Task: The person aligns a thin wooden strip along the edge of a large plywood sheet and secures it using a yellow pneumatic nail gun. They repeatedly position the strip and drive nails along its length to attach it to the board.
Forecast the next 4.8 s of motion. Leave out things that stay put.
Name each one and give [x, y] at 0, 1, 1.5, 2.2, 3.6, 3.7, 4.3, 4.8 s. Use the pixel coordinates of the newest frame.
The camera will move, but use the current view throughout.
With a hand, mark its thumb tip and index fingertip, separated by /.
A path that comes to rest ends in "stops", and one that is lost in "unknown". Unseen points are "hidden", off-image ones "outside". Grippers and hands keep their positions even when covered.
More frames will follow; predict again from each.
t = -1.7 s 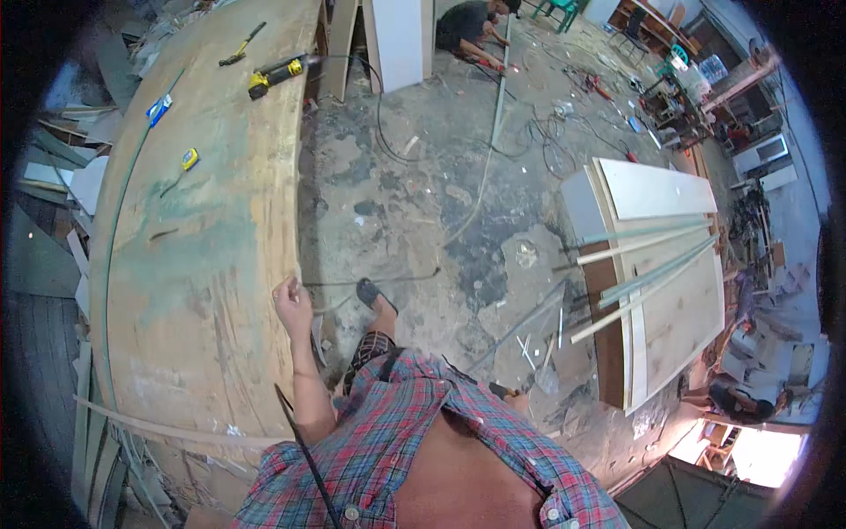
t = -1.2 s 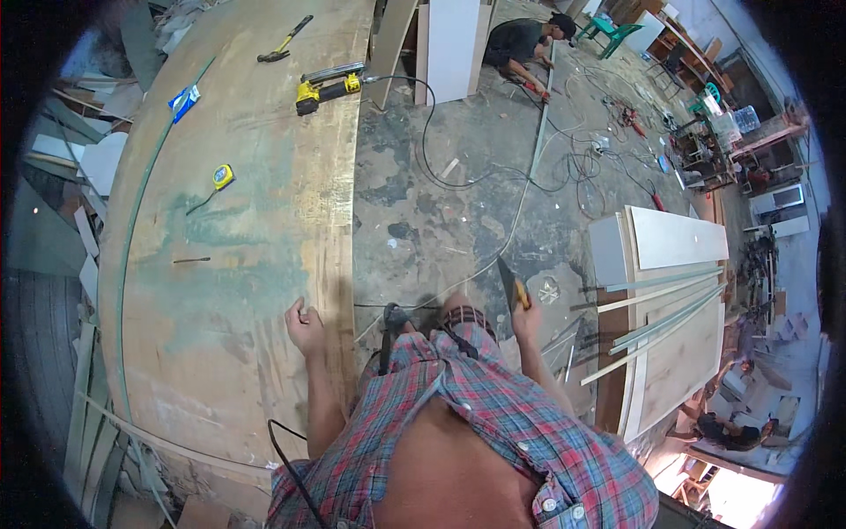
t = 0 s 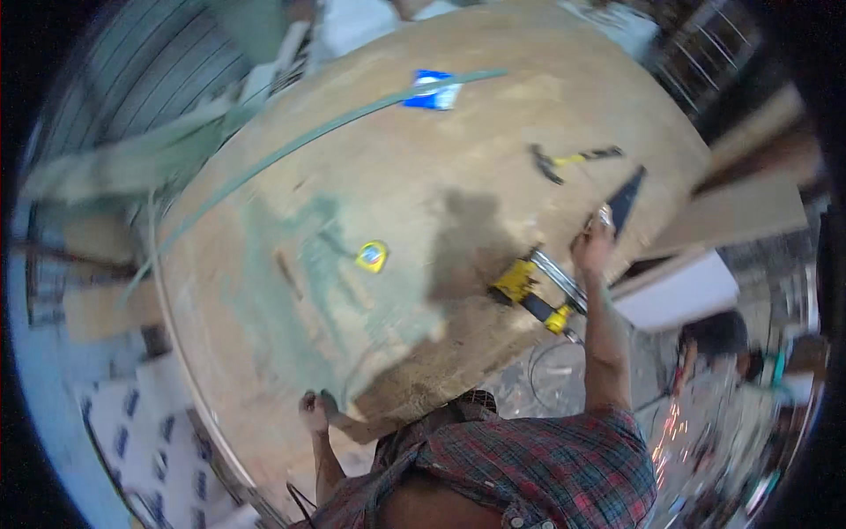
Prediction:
pale wooden strip: [185, 377] [167, 346] [183, 391] [214, 424] [352, 385] [353, 383] [342, 371] [314, 386]
green strip with white dots: [271, 156] [271, 156] [271, 156] [271, 156] [271, 156] [271, 156] [271, 156] [293, 176]
left hand: [317, 397]/[316, 397] [235, 435]/[230, 440] [246, 458]/[256, 461] [293, 451]/[304, 450] [422, 358]/[434, 365] [421, 358]/[430, 368] [424, 353]/[433, 379] [428, 353]/[443, 379]
right hand: [583, 236]/[591, 215] [423, 364]/[414, 345] [412, 366]/[404, 350] [377, 396]/[363, 383] [575, 264]/[579, 252] [591, 250]/[597, 238] [504, 145]/[496, 128] [396, 112]/[390, 102]

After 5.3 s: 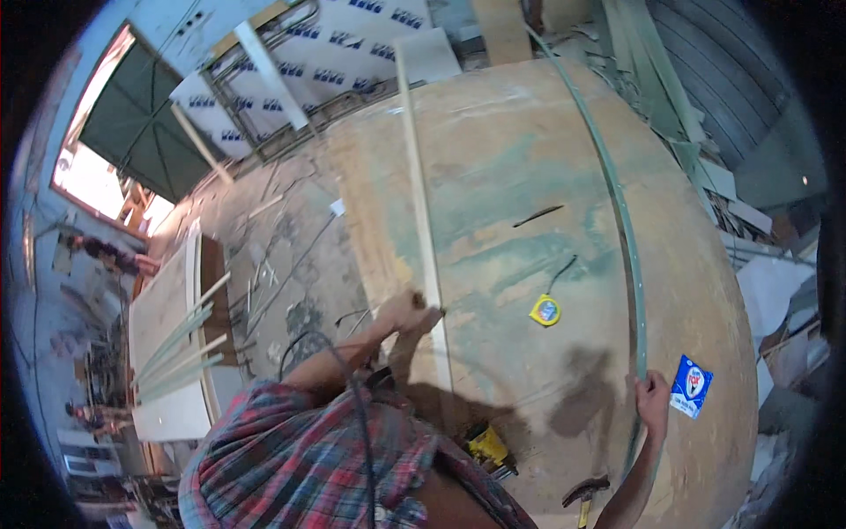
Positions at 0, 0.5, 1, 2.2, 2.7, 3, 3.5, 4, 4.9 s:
pale wooden strip: [428, 258] [426, 237] [406, 238] [306, 286] [307, 277] [314, 272] [362, 296] [434, 302] [456, 333]
green strip with white dots: [624, 225] [608, 268] [601, 260] [493, 218] [462, 238] [471, 259] [485, 336] stops
yellow pneumatic nail gun: [489, 450] [489, 450] [489, 450] [489, 450] [489, 450] [489, 450] [475, 455] [483, 459] outside
left hand: [443, 311]/[425, 311] [441, 274]/[429, 270] [418, 268]/[420, 264] [336, 305]/[328, 306] [334, 301]/[330, 300] [334, 289]/[328, 287] [364, 265]/[362, 266] [438, 255]/[432, 258] [452, 278]/[440, 279]
right hand: [638, 385]/[645, 384] [550, 506]/[559, 495] [541, 485]/[557, 476] [538, 417]/[544, 399] [504, 417]/[512, 401] [501, 417]/[518, 398] [475, 447]/[503, 444] [446, 449]/[476, 456] outside

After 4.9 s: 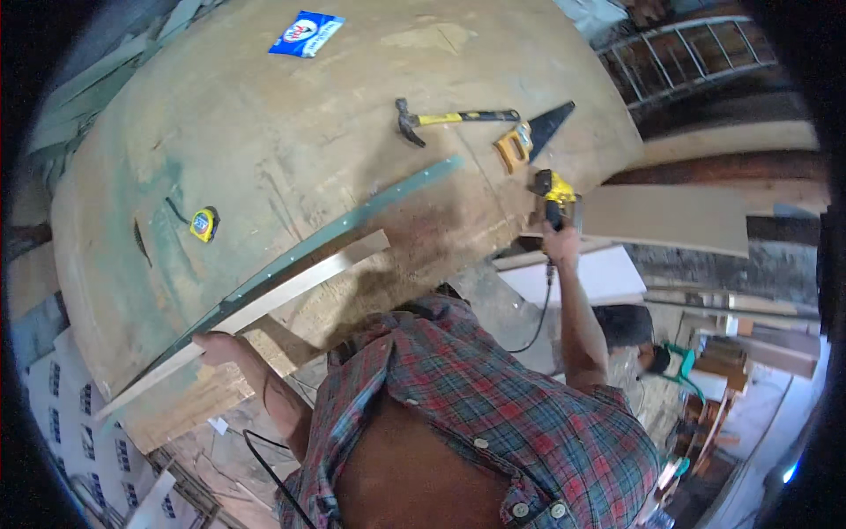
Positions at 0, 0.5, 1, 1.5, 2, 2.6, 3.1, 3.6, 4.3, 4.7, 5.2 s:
pale wooden strip: [251, 313] [266, 298] [261, 285] [144, 381] [127, 401] [171, 377] [181, 350] [197, 340] [299, 290] [278, 271] [286, 267]
yellow pneumatic nail gun: [554, 201] [576, 151] [575, 146] [579, 156] stops
left hand: [194, 331]/[206, 340] [212, 314]/[222, 320] [199, 305]/[210, 312] [142, 360]/[132, 378] [171, 392]/[170, 403] [238, 427]/[240, 445] [178, 411]/[159, 420] [167, 369]/[167, 364] [149, 392]/[151, 394] [150, 398]/[151, 405] [192, 335]/[173, 318]
right hand: [545, 221]/[555, 221] [560, 157]/[574, 163] [563, 153]/[582, 149] [515, 81]/[521, 67] [319, 39]/outside [113, 254]/[64, 285] [255, 198]/[220, 185] [241, 313]/[215, 290] [331, 279]/[317, 259] [279, 289]/[267, 273] [273, 295]/[265, 281]

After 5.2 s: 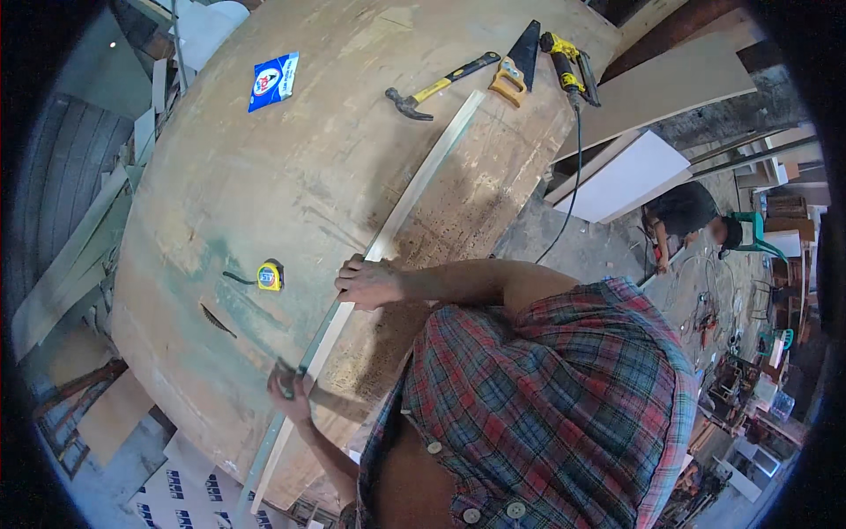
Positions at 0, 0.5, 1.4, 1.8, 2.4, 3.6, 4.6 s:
pale wooden strip: [360, 280] [360, 275] [391, 231] [358, 288] [344, 315] [345, 308] [378, 261]
left hand: [298, 379]/[273, 373] [340, 346]/[316, 323] [329, 357]/[319, 334] [341, 341]/[330, 332] [342, 347]/[331, 333] [334, 345]/[322, 330] [335, 352]/[321, 332]
right hand: [358, 308]/[346, 299] [428, 149]/[428, 141] [473, 113]/[471, 107] [484, 133]/[469, 112] [478, 122]/[460, 108] [480, 125]/[458, 113] [481, 133]/[464, 115]

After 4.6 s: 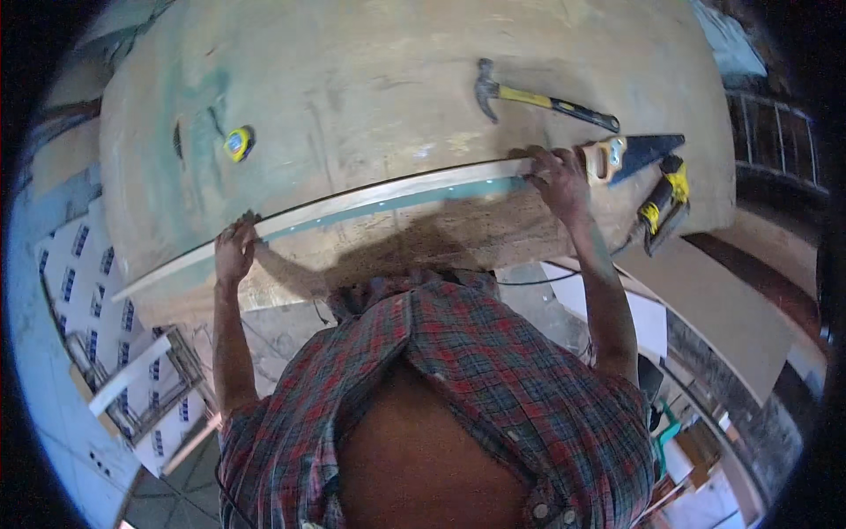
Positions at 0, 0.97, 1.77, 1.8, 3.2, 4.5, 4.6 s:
pale wooden strip: [337, 204] [341, 211] [349, 207] [349, 207] [343, 228] [425, 215] [425, 215]
green strip with white dots: [346, 214] [328, 207] hidden hidden [303, 220] [314, 210] [313, 214]
left hand: [253, 241]/[254, 216] [253, 247]/[252, 217] [275, 237]/[274, 214] [275, 237]/[275, 214] [408, 221]/[415, 195] [405, 213]/[414, 198] [404, 214]/[414, 199]
right hand: [533, 180]/[536, 151] [517, 188]/[519, 167] [530, 185]/[533, 180] [530, 185]/[533, 180] [525, 198]/[530, 180] [529, 209]/[532, 189] [528, 208]/[531, 188]

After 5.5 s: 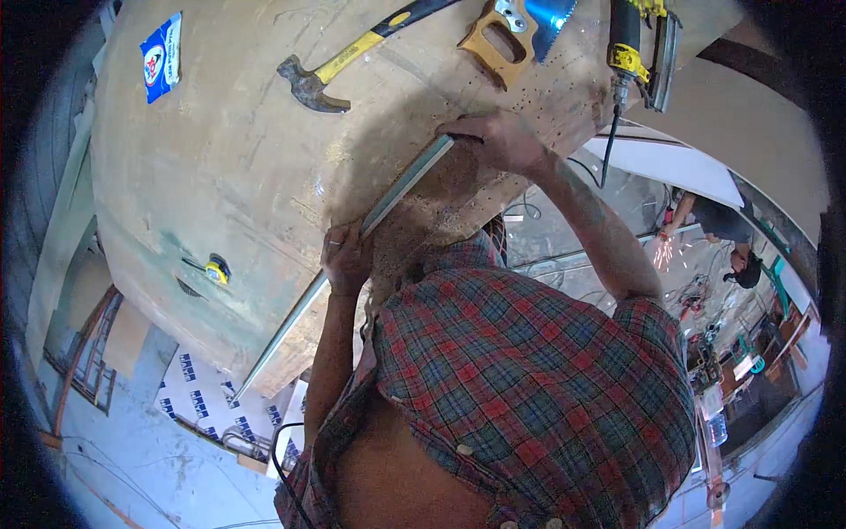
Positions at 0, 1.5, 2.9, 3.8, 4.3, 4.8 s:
pale wooden strip: [338, 258] [329, 272] [331, 269] [329, 283] [420, 156] [418, 161]
green strip with white dots: [336, 254] [324, 270] [325, 268] [324, 283] [414, 151] [413, 156]
yellow pneumatic nail gun: [640, 46] [636, 30] [506, 221] [496, 204] [516, 205] [516, 190]
left hand: [368, 235]/[361, 223] [376, 221]/[363, 208] [369, 219]/[361, 207] [402, 190]/[398, 171] [395, 185]/[389, 177] [396, 190]/[388, 184]
right hand: [458, 149]/[443, 129] [583, 52]/[599, 42] [497, 227]/[498, 217] [487, 209]/[489, 201] [508, 213]/[507, 214] [513, 204]/[511, 209]

